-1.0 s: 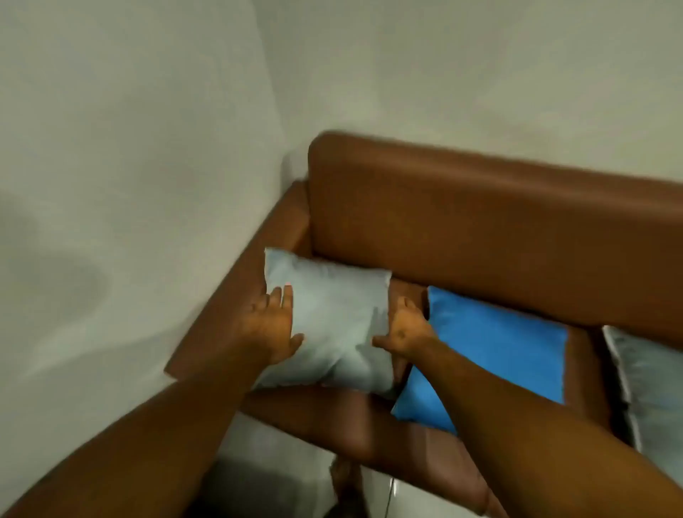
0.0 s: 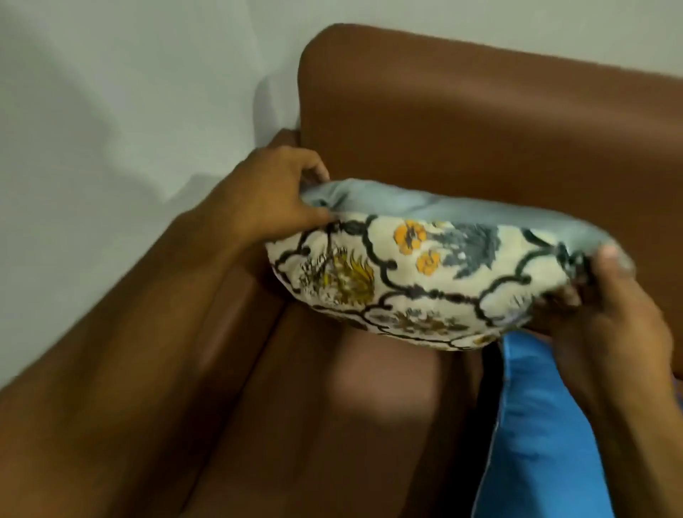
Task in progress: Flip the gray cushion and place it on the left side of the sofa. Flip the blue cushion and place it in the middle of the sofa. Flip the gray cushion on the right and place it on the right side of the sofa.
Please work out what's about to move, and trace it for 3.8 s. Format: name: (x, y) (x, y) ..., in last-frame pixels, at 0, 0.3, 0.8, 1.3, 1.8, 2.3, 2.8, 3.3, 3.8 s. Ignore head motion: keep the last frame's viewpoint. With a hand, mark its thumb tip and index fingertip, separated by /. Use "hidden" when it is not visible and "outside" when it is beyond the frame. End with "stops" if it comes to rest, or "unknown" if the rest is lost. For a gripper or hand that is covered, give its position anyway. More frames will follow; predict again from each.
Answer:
gray and cream floral cushion: (427, 265) (417, 263) (384, 270) (373, 266) stops
blue patterned cushion: (555, 438) (555, 438) (555, 438) (607, 490) outside (656, 344) outside stops
left hand: (339, 220)/(332, 190) (330, 210)/(316, 204) (305, 224)/(272, 225) outside/(508, 456) outside/(561, 332) (630, 396)/(544, 315) outside outside outside
right hand: (575, 254)/(548, 246) (465, 290)/(494, 282) (450, 287)/(473, 268) outside outside outside outside outside outside

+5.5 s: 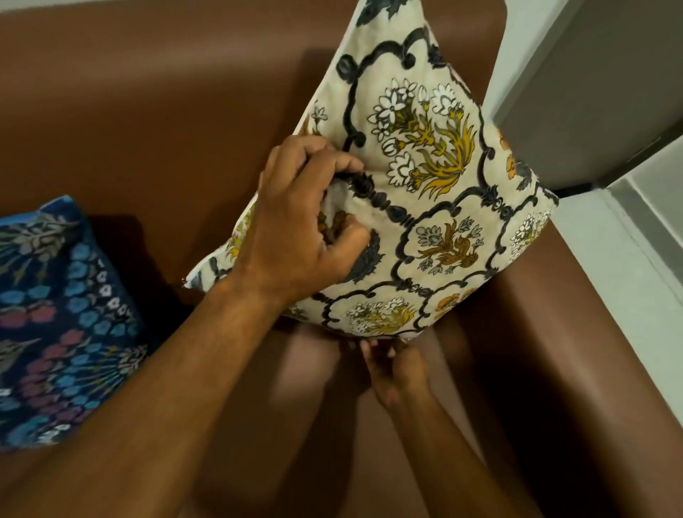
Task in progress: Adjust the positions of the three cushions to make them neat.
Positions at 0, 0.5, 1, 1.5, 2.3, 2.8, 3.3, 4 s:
blue patterned cushion: (53, 326) (5, 332) (65, 304) (87, 296) (108, 328) (108, 328) (108, 328) (59, 303)
gray and cream floral cushion: (400, 203) (322, 258) stops
left hand: (356, 216)/(351, 170) outside outside outside outside unknown
right hand: (388, 341)/(383, 330) (172, 427)/(211, 368) (39, 462)/(89, 433) (73, 433)/(80, 445) outside outside outside (18, 394)/(77, 380)

